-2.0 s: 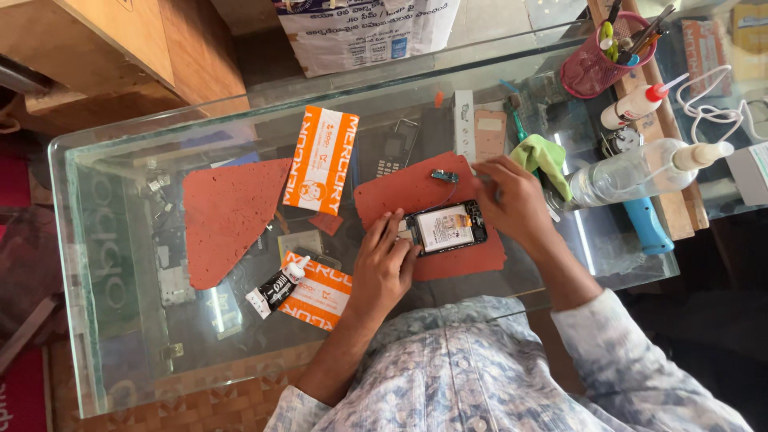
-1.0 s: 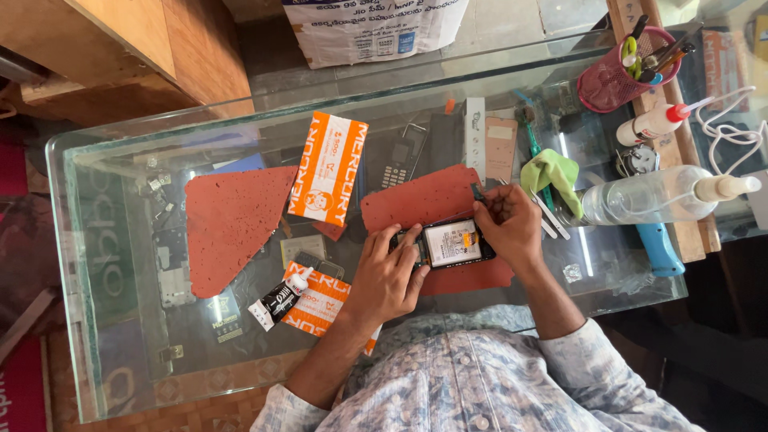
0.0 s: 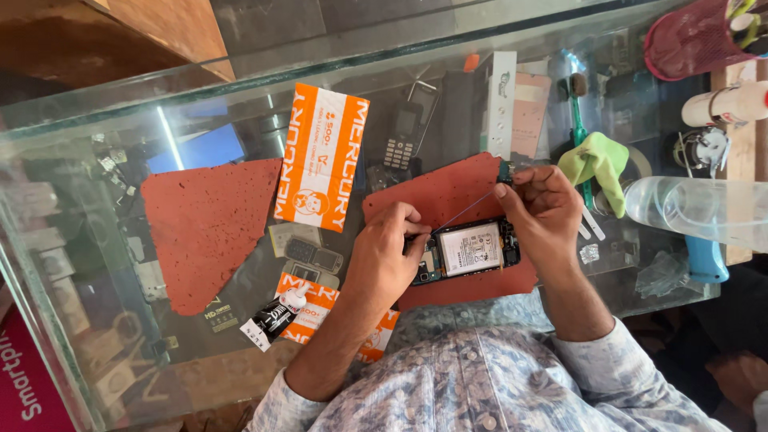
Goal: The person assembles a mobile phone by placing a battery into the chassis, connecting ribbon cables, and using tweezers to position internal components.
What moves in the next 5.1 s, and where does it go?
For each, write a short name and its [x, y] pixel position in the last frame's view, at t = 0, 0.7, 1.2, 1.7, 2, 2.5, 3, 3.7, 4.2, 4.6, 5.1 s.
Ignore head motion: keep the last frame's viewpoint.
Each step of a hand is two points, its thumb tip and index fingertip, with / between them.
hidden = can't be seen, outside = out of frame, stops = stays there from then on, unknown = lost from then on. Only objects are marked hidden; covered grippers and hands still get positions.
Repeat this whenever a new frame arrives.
small teal circuit board with thin cable: [505, 173] [513, 185] [515, 199] [518, 195] [513, 191] [514, 199] [518, 245] [521, 234] [518, 222] stops
left hand: [424, 234]/[411, 220] [426, 231]/[412, 212] [426, 231]/[413, 209] [433, 223]/[416, 205] [426, 228]/[416, 206] [422, 238]/[413, 209] [419, 235]/[417, 210] [422, 231]/[417, 213] [424, 233]/[417, 214] [435, 226]/[423, 214] [439, 227]/[424, 216]
right hand: [502, 186]/[517, 181] [508, 203]/[525, 197] [512, 217]/[526, 211] [512, 214]/[525, 211] [508, 209]/[523, 207] [512, 216]/[527, 212] [518, 251]/[533, 247] [519, 247]/[533, 241] [517, 233]/[534, 228] stops

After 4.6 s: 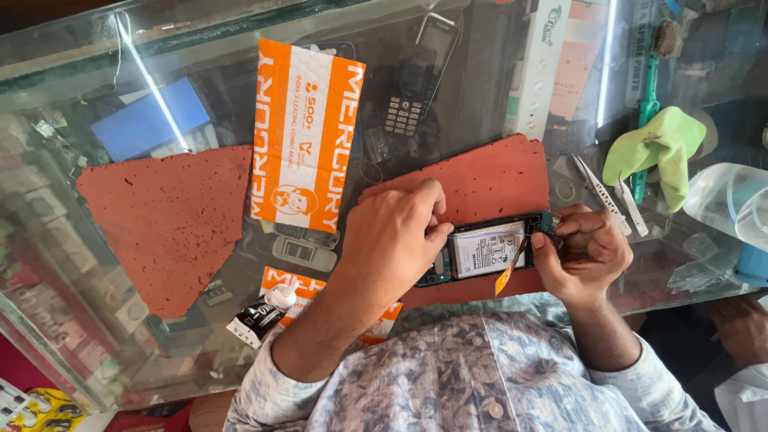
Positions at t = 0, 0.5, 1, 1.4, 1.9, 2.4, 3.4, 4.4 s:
small teal circuit board with thin cable: [547, 222] [543, 219] [545, 217] [545, 214] [545, 213] [545, 214] [556, 182] [543, 177]
left hand: [447, 224]/[433, 211] [452, 223]/[435, 212] [459, 217]/[438, 213] [447, 225]/[436, 216] [450, 221]/[438, 215] [453, 220]/[443, 214] [435, 232]/[425, 231] [431, 232]/[426, 233]
right hand: [543, 230]/[565, 227] [538, 228]/[560, 225] [540, 225]/[562, 223] [540, 225]/[562, 221] [542, 224]/[563, 221] [542, 223]/[562, 221] [543, 194]/[570, 197] [533, 190]/[551, 187]

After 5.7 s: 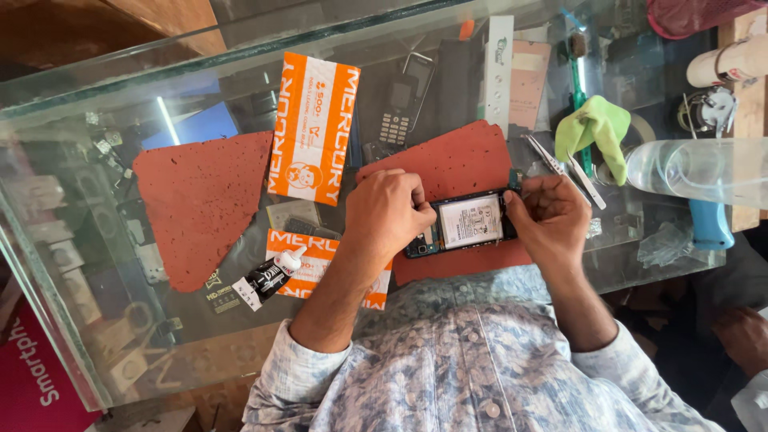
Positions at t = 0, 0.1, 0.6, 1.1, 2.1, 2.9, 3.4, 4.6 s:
left hand: [423, 204]/[413, 206] [422, 204]/[412, 206] [417, 209]/[408, 208] [422, 201]/[420, 199] [422, 193]/[420, 197] [425, 195]/[424, 197] [438, 193]/[433, 194] [491, 179]/[480, 177]
right hand: [511, 192]/[523, 183] [508, 189]/[522, 180] [507, 182]/[519, 178] [505, 183]/[518, 180] [503, 180]/[516, 178] [504, 183]/[517, 179] [502, 182]/[515, 177] [519, 186]/[522, 164]

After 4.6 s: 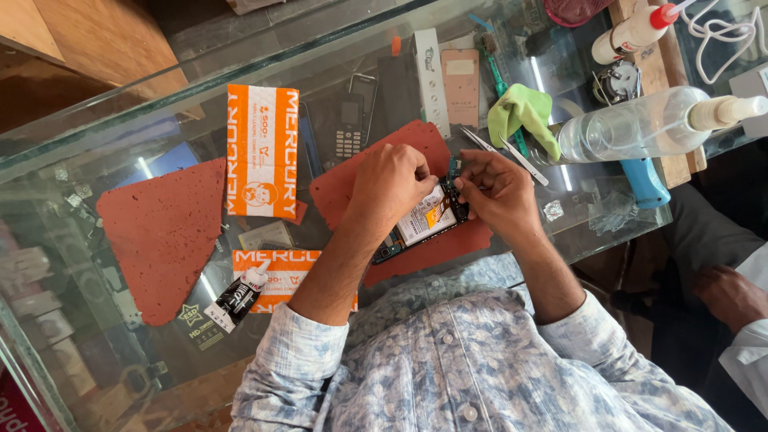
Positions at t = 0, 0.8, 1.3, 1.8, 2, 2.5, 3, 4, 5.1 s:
small teal circuit board with thin cable: [455, 168] [451, 184] [452, 182] [453, 181] [453, 180] [456, 178] [456, 178] [456, 182] [451, 183]
right hand: [460, 182]/[460, 162] [457, 183]/[462, 179] [457, 203]/[456, 182] [456, 203]/[452, 183] [455, 204]/[451, 184] [462, 208]/[449, 183] [462, 202]/[452, 182] [471, 204]/[452, 183] [455, 182]/[468, 186]

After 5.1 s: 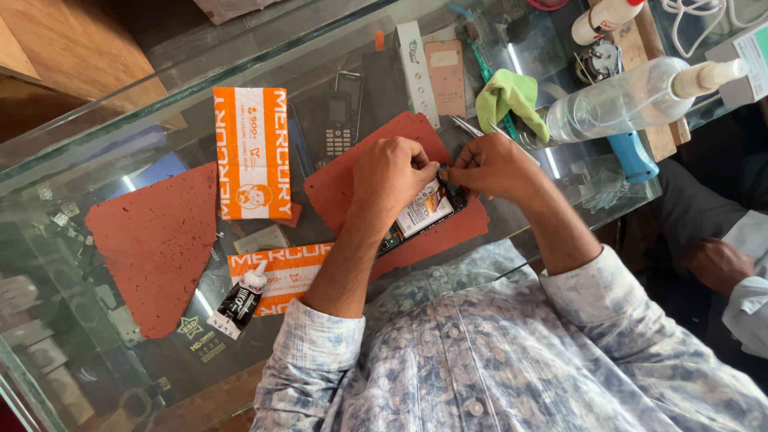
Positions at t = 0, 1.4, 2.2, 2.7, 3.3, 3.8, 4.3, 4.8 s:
opened black smartphone with white battery: [420, 211] [419, 211] [411, 213] [403, 213] [401, 218] [391, 222] stops
small teal circuit board with thin cable: [445, 176] [438, 179] [439, 187] [440, 191] hidden hidden hidden hidden
silver tweezers with perforated handle: [475, 132] [475, 132] [475, 132] [474, 146] [455, 184] [444, 199] [433, 208] [432, 205]
left hand: [436, 166]/[421, 168] [408, 206]/[419, 183] [374, 205]/[370, 204] [451, 251]/[431, 204] [391, 250]/[364, 227] [392, 247]/[362, 217] stops
right hand: [448, 175]/[462, 178] [449, 199]/[432, 178] [453, 187]/[437, 172] [477, 149]/[480, 139] [432, 189]/[423, 183] [407, 205]/[401, 199] [397, 213]/[396, 203] [399, 212]/[397, 204]

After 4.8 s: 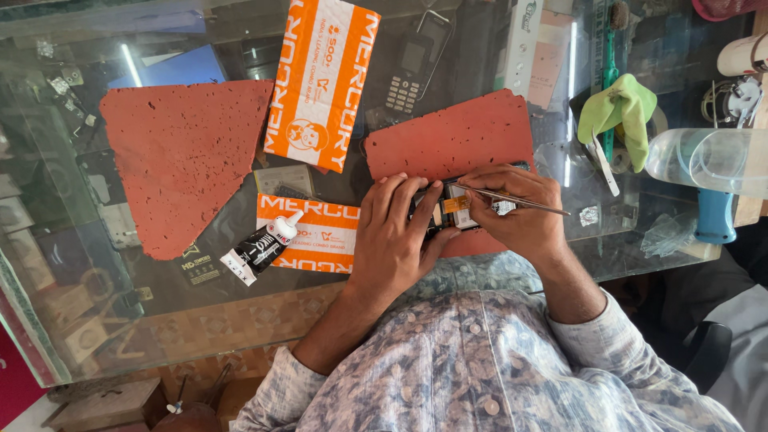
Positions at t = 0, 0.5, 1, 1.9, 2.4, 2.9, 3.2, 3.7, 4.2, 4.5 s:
opened black smartphone with white battery: [463, 204] [462, 205] [469, 206] [471, 205] [481, 203] [490, 200] stops
silver tweezers with perforated handle: [514, 199] [510, 195] [528, 189] [533, 185] [557, 178] [584, 175] [586, 177] [580, 177] stops
left hand: [455, 229]/[435, 185] [455, 230]/[435, 185] [452, 229]/[444, 183] [475, 249]/[454, 180] [492, 259]/[471, 174] [508, 257]/[492, 168] [508, 254]/[497, 164] [502, 253]/[501, 162] [501, 249]/[506, 162] [504, 228]/[509, 164]
right hand: [471, 194]/[473, 185] [469, 194]/[469, 183] [477, 189]/[481, 181] [485, 187]/[486, 176] [506, 179]/[507, 168] [530, 170]/[533, 162] [532, 172]/[536, 163] [528, 174]/[530, 162] stops

